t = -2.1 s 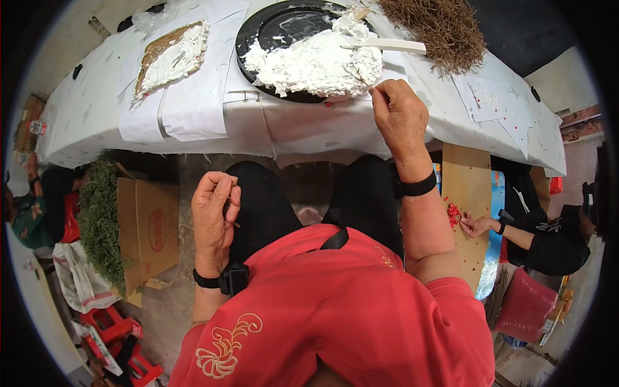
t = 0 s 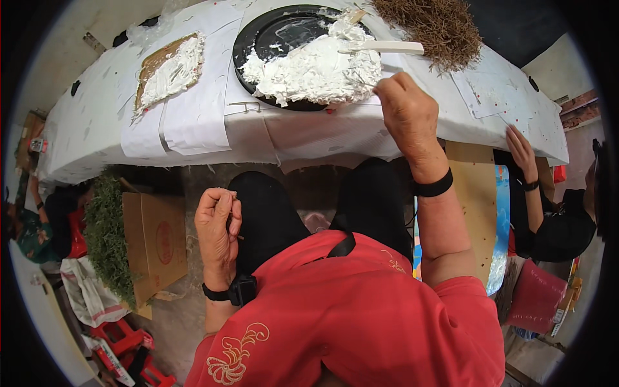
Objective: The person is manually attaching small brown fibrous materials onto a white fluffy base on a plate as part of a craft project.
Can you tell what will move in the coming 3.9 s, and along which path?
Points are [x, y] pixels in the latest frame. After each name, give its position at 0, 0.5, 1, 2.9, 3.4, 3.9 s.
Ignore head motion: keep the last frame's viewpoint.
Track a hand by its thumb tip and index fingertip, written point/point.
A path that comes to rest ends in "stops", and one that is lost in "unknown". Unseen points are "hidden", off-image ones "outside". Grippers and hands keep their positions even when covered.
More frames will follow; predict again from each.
thin branched brown twig: [360, 82] [356, 81] [360, 80] [362, 75] [364, 67] [363, 80]
right hand: [383, 87]/[384, 88] [377, 88]/[382, 94] [382, 88]/[381, 88] [385, 79]/[390, 83] [387, 69]/[391, 70] [386, 86]/[388, 88]

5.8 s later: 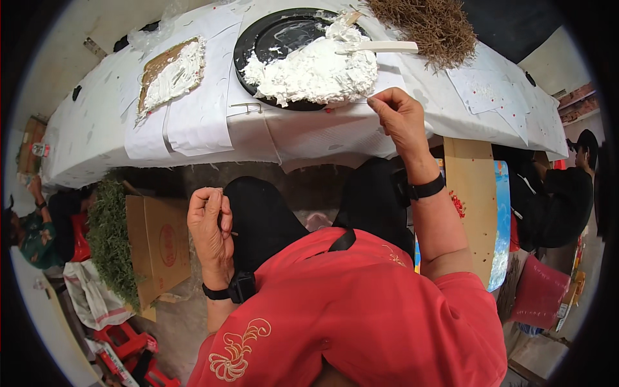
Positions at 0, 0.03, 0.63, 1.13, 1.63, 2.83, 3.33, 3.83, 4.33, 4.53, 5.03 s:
pale wooden spatula: [380, 45] [380, 45] [380, 45] [380, 45] [380, 45] [380, 45] [380, 45] [380, 45] [380, 45] [380, 45] [367, 42]
thin branched brown twig: [352, 89] [353, 89] [352, 84] [378, 73] [471, 90] hidden [470, 95] [470, 95] [470, 95] hidden hidden
small bunch of brown twigs: [221, 219] [221, 218] [220, 216] hidden hidden hidden hidden hidden hidden [220, 222] [206, 221]
left hand: [213, 191]/[217, 191] [213, 190]/[217, 190] [215, 185]/[217, 186] [213, 185]/[216, 187] [214, 202]/[216, 205] [401, 212]/[409, 206] [413, 219]/[416, 213] [409, 209]/[413, 203] [267, 199]/[267, 188] [241, 218]/[240, 209] [220, 213]/[220, 203]
right hand: [374, 96]/[377, 99] [373, 96]/[376, 100] [372, 96]/[376, 98] [394, 86]/[395, 85] [475, 96]/[476, 96] [363, 169]/[366, 170] [361, 172]/[371, 168] [361, 170]/[370, 166] [416, 101]/[416, 84] [414, 59]/[402, 37] [411, 42]/[401, 31]

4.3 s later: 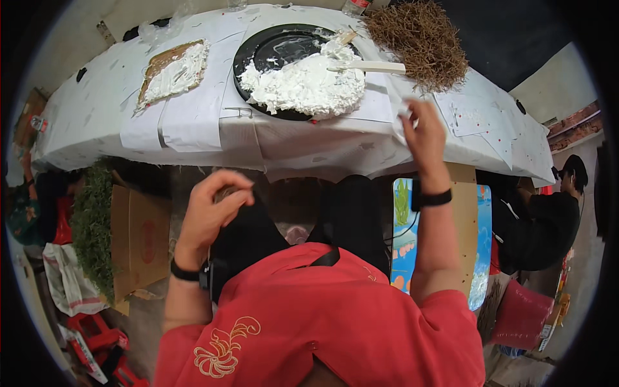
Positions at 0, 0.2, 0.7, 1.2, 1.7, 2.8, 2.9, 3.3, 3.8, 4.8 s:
pale wooden spatula: [369, 66] [369, 66] [359, 60] [361, 75] [370, 76] [395, 107] [394, 99] [397, 113] [376, 113] [388, 102]
small bunch of brown twigs: hidden [201, 215] [188, 213] [179, 229] [180, 234] [194, 226] [196, 225] [196, 228] [191, 237] hidden
left hand: [248, 197]/[249, 187] [221, 214]/[221, 205] [202, 207]/[203, 198] [192, 223]/[192, 213] [191, 226]/[191, 216] unknown
right hand: [401, 120]/[402, 104] [403, 80]/[392, 58] [400, 63]/[392, 52] [388, 72]/[386, 72] [407, 82]/[401, 79] [437, 129]/[431, 114] [437, 126]/[432, 111] [436, 135]/[429, 121] [421, 138]/[411, 123] [427, 120]/[422, 109]

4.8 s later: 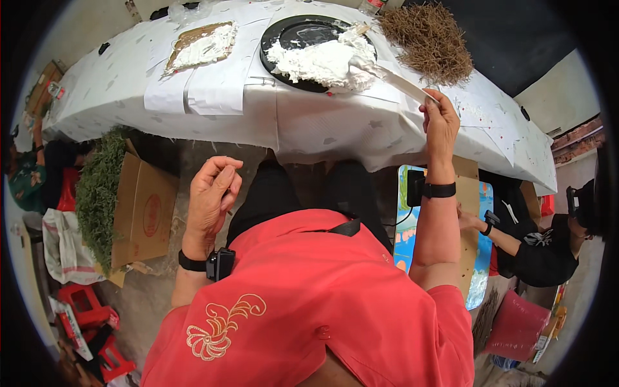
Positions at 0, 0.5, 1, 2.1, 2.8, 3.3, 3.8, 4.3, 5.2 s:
pale wooden spatula: [397, 81] [396, 60] [369, 61] [395, 83] [406, 68] [381, 57] stops
small bunch of brown twigs: hidden hidden hidden [254, 162] [221, 179] [229, 171] [253, 173] [250, 155] [313, 121]
left hand: [231, 168]/[239, 165] [213, 161]/[220, 160] [208, 169]/[215, 167] [265, 141]/[270, 142] [220, 155]/[229, 155] [232, 151]/[241, 147] [261, 147]/[269, 144] [259, 129]/[268, 129] [334, 115]/[334, 126]
right hand: [430, 100]/[426, 91] [421, 58]/[416, 54] [396, 60]/[391, 58] [427, 107]/[423, 91] [443, 87]/[437, 74] [406, 57]/[403, 54] [414, 107]/[412, 103] [406, 73]/[406, 66] [362, 119]/[362, 114]

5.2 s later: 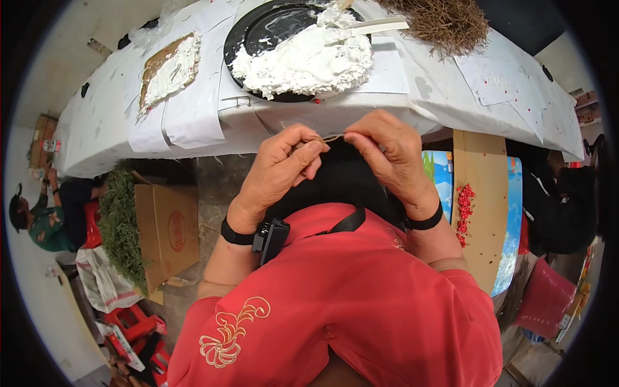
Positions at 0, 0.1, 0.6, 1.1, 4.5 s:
thin branched brown twig: [329, 138] [321, 142] [381, 70] [351, 63] [348, 63]
small bunch of brown twigs: [294, 153] [283, 151] [206, 208] [206, 215] hidden
left hand: [318, 141]/[322, 151] [307, 144]/[311, 153] [202, 180]/[207, 186] [201, 187]/[206, 193] unknown
right hand: [355, 136]/[354, 131] [348, 142]/[346, 138] [397, 95]/[398, 84] [381, 79]/[382, 73] [374, 76]/[374, 71]

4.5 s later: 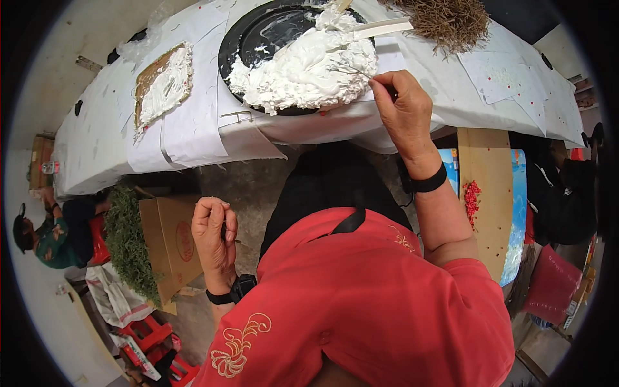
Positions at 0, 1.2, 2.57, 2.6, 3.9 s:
small bunch of brown twigs: hidden [248, 191] [354, 141] [354, 141] [296, 154]

